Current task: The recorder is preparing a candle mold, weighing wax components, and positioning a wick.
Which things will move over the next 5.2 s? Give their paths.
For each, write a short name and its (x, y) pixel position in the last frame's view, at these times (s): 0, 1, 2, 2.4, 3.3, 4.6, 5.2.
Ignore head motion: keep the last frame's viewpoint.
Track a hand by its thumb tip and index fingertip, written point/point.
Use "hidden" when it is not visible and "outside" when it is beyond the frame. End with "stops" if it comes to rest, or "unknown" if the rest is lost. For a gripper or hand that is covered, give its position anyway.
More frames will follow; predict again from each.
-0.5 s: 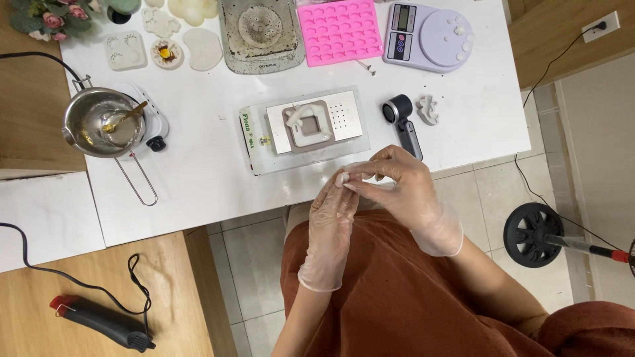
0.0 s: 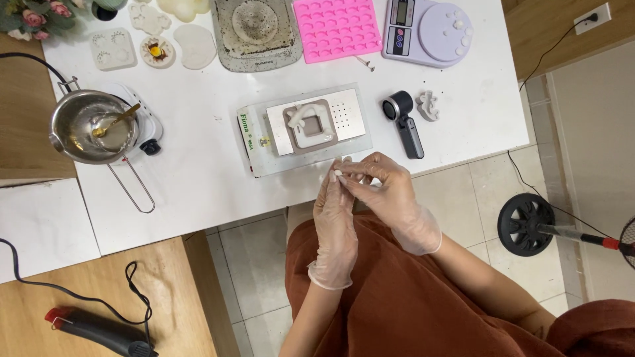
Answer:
small white wax piece: (337, 174) (335, 156) (327, 142) (318, 149) (323, 149) (328, 137) (328, 135)
left hand: (331, 178)/(339, 162) (323, 161)/(339, 154) (327, 158)/(323, 140) (318, 161)/(315, 146) (324, 156)/(318, 145) stops
right hand: (346, 184)/(343, 167) (346, 161)/(343, 148) (338, 156)/(339, 147) (329, 159)/(330, 150) (364, 125)/(360, 113) (355, 133)/(352, 121) (345, 147)/(342, 138)

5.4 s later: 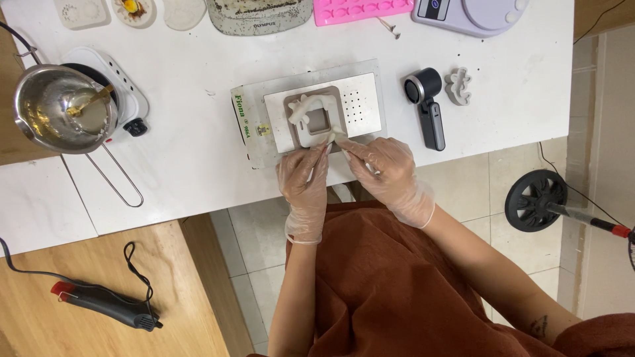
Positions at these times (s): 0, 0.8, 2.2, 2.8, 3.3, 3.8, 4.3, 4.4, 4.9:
left hand: (327, 153)/(322, 144) (328, 153)/(324, 144) (328, 152)/(322, 144) (329, 153)/(323, 144) (328, 153)/(323, 143) (331, 151)/(322, 140) (329, 145)/(324, 137) (330, 144)/(325, 135) (330, 141)/(326, 130)
right hand: (347, 151)/(345, 142) (346, 151)/(345, 143) (345, 155)/(336, 137) (345, 154)/(334, 136) (346, 153)/(335, 135) (361, 143)/(355, 126) (374, 144)/(367, 127) (375, 145)/(369, 128) (380, 145)/(374, 128)

